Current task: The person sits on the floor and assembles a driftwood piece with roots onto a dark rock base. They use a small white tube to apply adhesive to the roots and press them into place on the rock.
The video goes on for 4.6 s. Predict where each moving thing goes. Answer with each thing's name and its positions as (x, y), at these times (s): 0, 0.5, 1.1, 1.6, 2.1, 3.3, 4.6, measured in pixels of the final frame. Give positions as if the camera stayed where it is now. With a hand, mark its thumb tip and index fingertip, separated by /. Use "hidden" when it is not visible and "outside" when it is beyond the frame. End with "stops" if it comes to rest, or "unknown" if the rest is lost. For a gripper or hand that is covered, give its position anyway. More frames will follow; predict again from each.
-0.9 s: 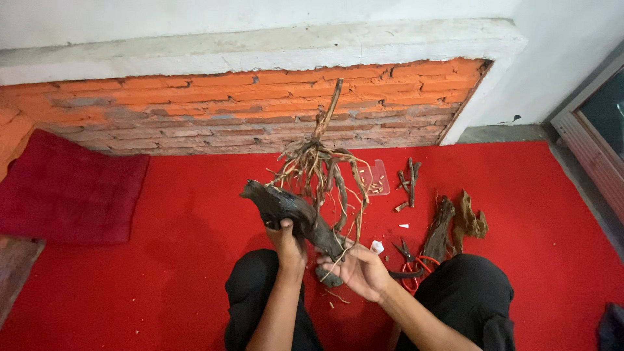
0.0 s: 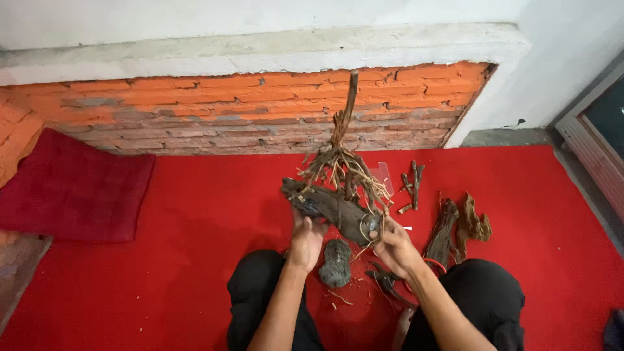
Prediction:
dark driftwood piece with attached roots: (333, 195) (329, 199) (318, 196) (320, 201) (320, 197) (319, 200) (315, 203)
left hand: (310, 219)/(301, 197) (316, 215)/(312, 206) (306, 218)/(306, 214) (313, 218)/(311, 218) (316, 215)/(313, 213) (317, 224)/(306, 219) (311, 224)/(302, 217)
right hand: (373, 240)/(373, 220) (374, 239)/(368, 206) (379, 219)/(374, 193) (355, 212)/(362, 193) (361, 203)/(364, 191) (370, 204)/(367, 198) (368, 209)/(363, 206)

